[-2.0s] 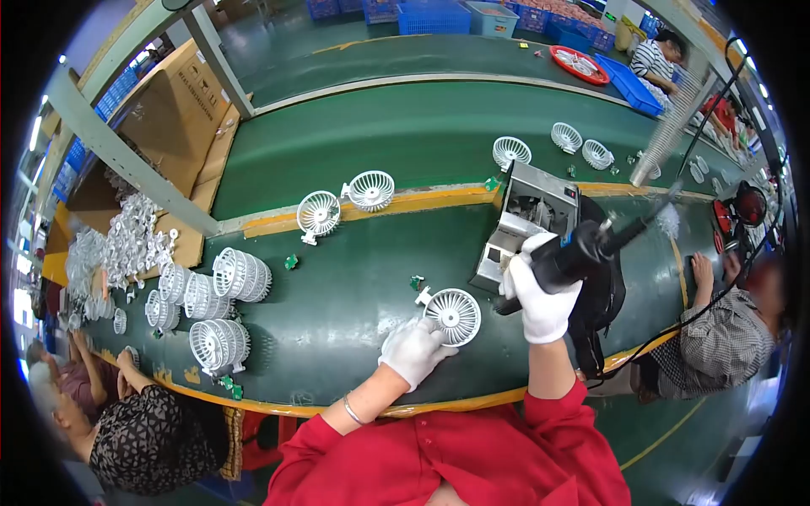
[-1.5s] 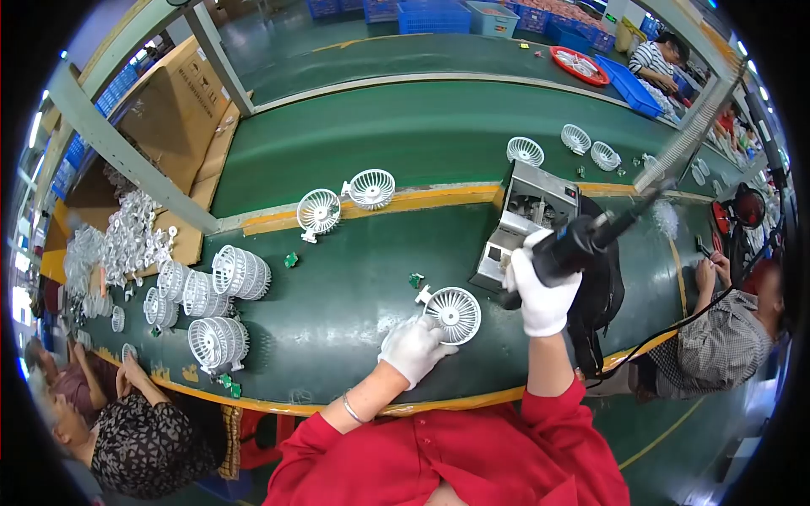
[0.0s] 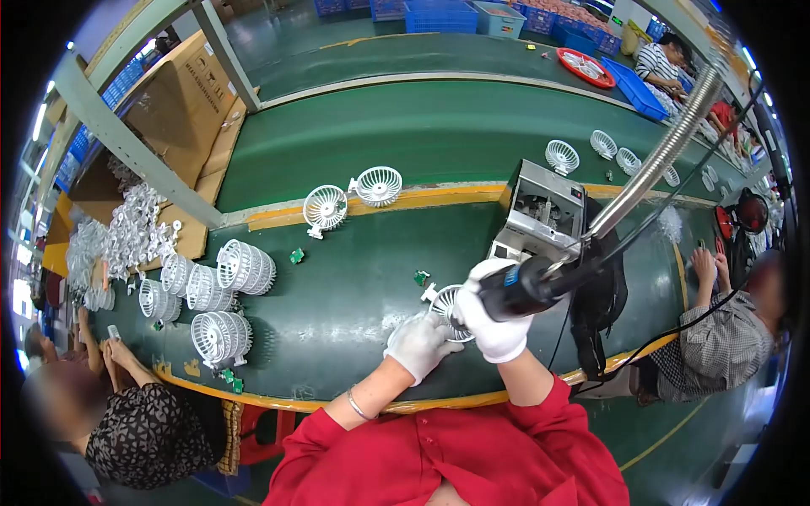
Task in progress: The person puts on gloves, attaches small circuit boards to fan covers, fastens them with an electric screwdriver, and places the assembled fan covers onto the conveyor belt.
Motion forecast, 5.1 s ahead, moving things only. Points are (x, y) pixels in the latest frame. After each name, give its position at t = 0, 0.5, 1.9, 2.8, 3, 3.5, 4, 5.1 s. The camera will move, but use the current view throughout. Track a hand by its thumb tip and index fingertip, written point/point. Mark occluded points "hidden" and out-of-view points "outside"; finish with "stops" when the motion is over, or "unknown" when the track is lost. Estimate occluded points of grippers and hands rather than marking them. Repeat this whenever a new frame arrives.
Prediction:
black electric screwdriver: (516, 291) (519, 296) (564, 277) (500, 280) (595, 275) (528, 290) (484, 300) (589, 232)
white fan cover: (453, 312) (454, 312) (514, 145) stops
white fan cover: hidden hidden (465, 314) (460, 322) (464, 319) (463, 317) (444, 335) (311, 165)
white fan cover: (235, 264) (235, 264) (235, 264) (235, 264) (235, 264) (235, 264) (235, 264) (450, 308)
left hand: (459, 346)/(450, 337) (458, 344)/(448, 332) (463, 355)/(465, 332) (456, 350)/(447, 346) (457, 349)/(449, 345) (464, 347)/(454, 340) (462, 344)/(450, 330) (433, 349)/(439, 314)
right hand: (456, 299)/(476, 273) (465, 319)/(477, 291) (501, 277)/(526, 256) (460, 292)/(476, 268) (535, 263)/(558, 247) (471, 299)/(491, 274) (439, 316)/(455, 288) (540, 232)/(558, 219)

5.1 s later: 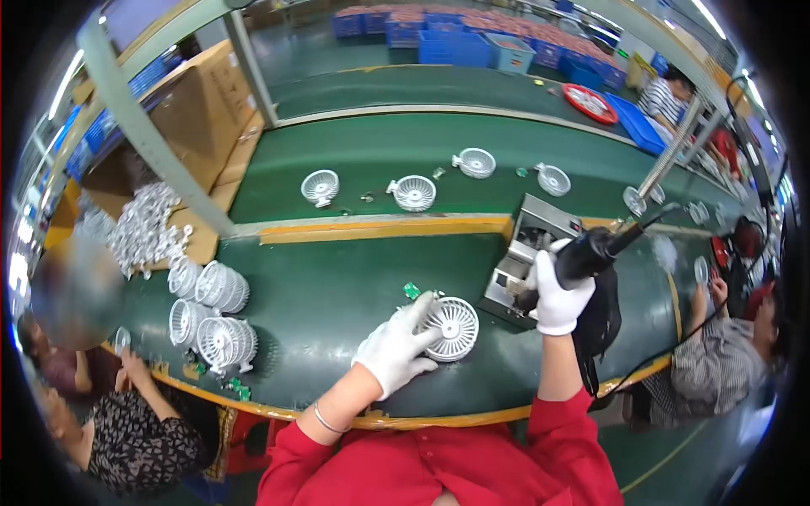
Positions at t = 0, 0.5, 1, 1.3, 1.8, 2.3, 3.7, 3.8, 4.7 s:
black electric screwdriver: (580, 259) (592, 292) (526, 278) (595, 279) (589, 288) (507, 299) (519, 282) (518, 286) (524, 305)
white fan cover: (448, 328) (464, 338) (463, 335) (464, 333) (466, 334) (462, 336) (328, 242) stops
left hand: (430, 365)/(438, 332) (461, 372)/(452, 364) (462, 370)/(450, 363) (467, 370)/(454, 360) (466, 369)/(454, 361) (470, 367)/(459, 357) (459, 370)/(448, 362) stops
right hand: (534, 259)/(552, 248) (532, 287)/(553, 264) (471, 297)/(488, 272) (524, 282)/(546, 260) (525, 293)/(545, 268) (450, 323)/(466, 295) (467, 297)/(482, 277) (470, 302)/(484, 279) (463, 316)/(485, 290)

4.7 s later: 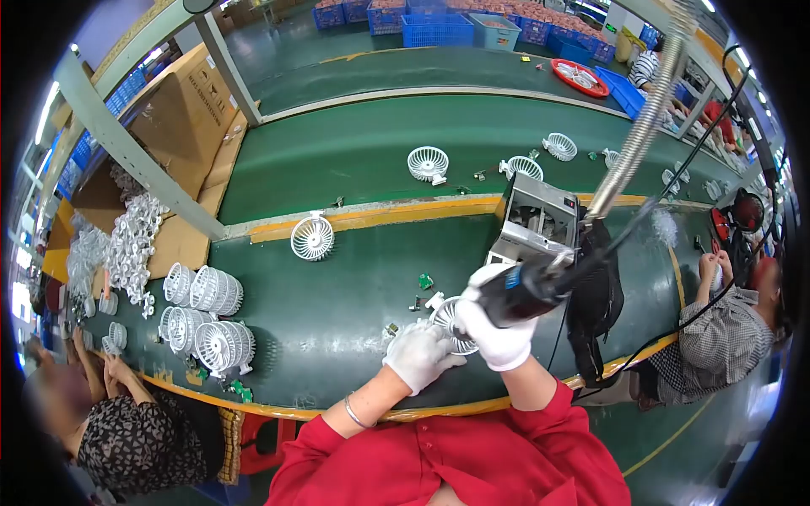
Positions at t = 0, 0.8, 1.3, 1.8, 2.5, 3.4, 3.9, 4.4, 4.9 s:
black electric screwdriver: (519, 293) (492, 288) (580, 254) (543, 294) (505, 303) (653, 263) (575, 257) (520, 281) (529, 283)
white fan cover: (458, 325) (454, 330) (459, 326) (459, 327) (458, 329) (404, 171) stops
left hand: (461, 360)/(449, 351) (461, 361)/(449, 351) (460, 362)/(448, 353) (462, 363)/(449, 353) (463, 361)/(451, 351) (372, 251)/(366, 242) (438, 345)/(435, 329) (452, 360)/(440, 353) (455, 361)/(444, 351)
right hand: (454, 308)/(476, 279) (438, 310)/(453, 284) (519, 253)/(540, 237) (471, 310)/(496, 278) (439, 328)/(451, 294) (581, 230)/(612, 211) (521, 257)/(542, 240) (463, 292)/(482, 270) (472, 294)/(494, 267)

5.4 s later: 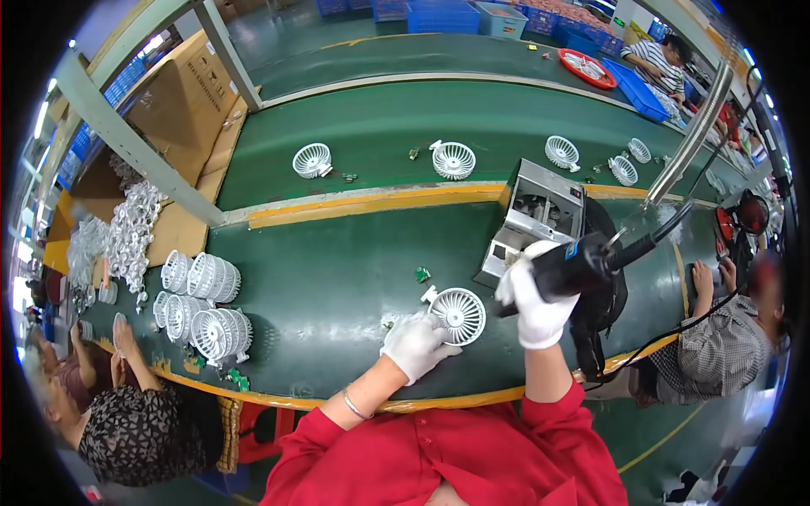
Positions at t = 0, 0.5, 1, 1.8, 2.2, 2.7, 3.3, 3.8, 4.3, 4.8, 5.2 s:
black electric screwdriver: (567, 271) (488, 293) (606, 260) (496, 277) (576, 273) (533, 286) (479, 309) (551, 313) (585, 262) (582, 231) (549, 256)
white fan cover: (457, 316) (450, 320) (362, 216) (324, 208) (324, 208) (324, 208) (324, 208) (342, 163) (370, 144) stops
white fan cover: hidden hidden (454, 319) (458, 320) (459, 317) (461, 316) (450, 321) (294, 172) stops
stack of white fan covers: (221, 334) (221, 334) (221, 334) (221, 334) (221, 334) (221, 334) (221, 334) (221, 334) (229, 330) (357, 302) (417, 319)
left hand: (456, 351)/(445, 341) (458, 350)/(449, 339) (391, 284)/(383, 260) (451, 349)/(438, 338) (456, 349)/(446, 340) (457, 349)/(449, 338) (456, 347)/(447, 334) (338, 214)/(327, 186) (244, 334)/(221, 317) (377, 327)/(355, 292) (433, 359)/(409, 293)
right hand: (503, 277)/(529, 252) (432, 312)/(447, 289) (544, 249)/(573, 232) (451, 287)/(465, 269) (509, 267)/(539, 245) (472, 297)/(496, 269) (434, 324)/(445, 300) (493, 333)/(508, 300) (522, 267)/(545, 240) (531, 231)/(550, 218) (522, 272)/(550, 231)

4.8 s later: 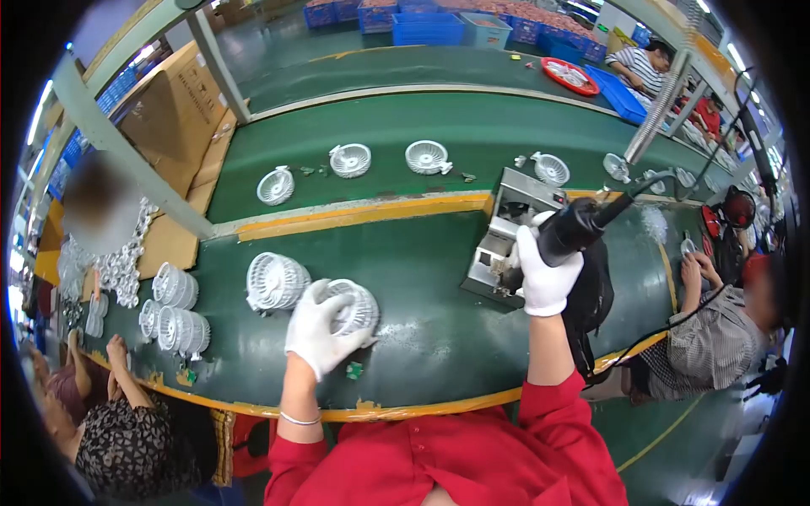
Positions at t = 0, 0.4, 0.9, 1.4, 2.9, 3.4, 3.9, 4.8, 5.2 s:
black electric screwdriver: (566, 234) (535, 260) (505, 298) (497, 270) (512, 256) (512, 256) (582, 258) (559, 265) (510, 267)
stack of white fan covers: (348, 311) (407, 326) (390, 327) (386, 325) (396, 334) (396, 332) (440, 324) stops
stack of white fan covers: (277, 281) (277, 281) (277, 281) (277, 281) (292, 265) stops
white fan cover: hidden hidden hidden hidden (395, 330) (395, 330) (440, 320) stops
left hand: (369, 335)/(347, 301) (425, 365)/(399, 300) (377, 328)/(365, 281) (346, 306)/(357, 289) (288, 305)/(285, 300) (415, 357)/(392, 306) (442, 361)/(470, 307) (451, 358)/(435, 352) (450, 358)/(432, 351)
right hand: (515, 236)/(533, 223) (508, 275)/(533, 235) (512, 338)/(532, 304) (500, 325)/(538, 288) (450, 363)/(453, 340) (513, 305)/(545, 266) (525, 261)/(546, 235) (490, 268)/(512, 233) (443, 279)/(457, 253)

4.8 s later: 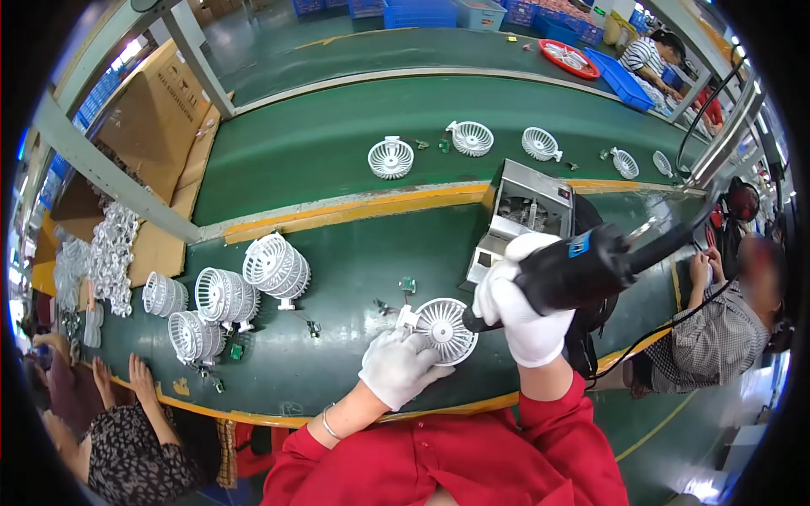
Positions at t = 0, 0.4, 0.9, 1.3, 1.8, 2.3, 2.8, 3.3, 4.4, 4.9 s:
black electric screwdriver: (566, 275) (512, 276) (585, 252) (590, 275) (588, 281) (502, 306) (640, 311) (562, 271) (588, 254) (505, 302)
white fan cover: (444, 330) (443, 331) (441, 328) (443, 327) (444, 326) (438, 329) (411, 280) (342, 196) stops
left hand: (448, 369)/(431, 363) (447, 370)/(427, 362) (444, 369)/(428, 361) (444, 369)/(430, 360) (445, 367)/(433, 358) (448, 364)/(433, 356) (415, 336)/(407, 322) (443, 368)/(429, 360) (443, 367)/(428, 357) (448, 366)/(434, 354)
right hand: (489, 284)/(516, 245) (437, 296)/(452, 268) (520, 248)/(540, 228) (512, 271)/(538, 246) (515, 283)/(540, 252) (427, 322)/(439, 298) (552, 299)/(593, 273) (493, 279)/(518, 255) (524, 251)/(554, 233) (438, 316)/(456, 285)

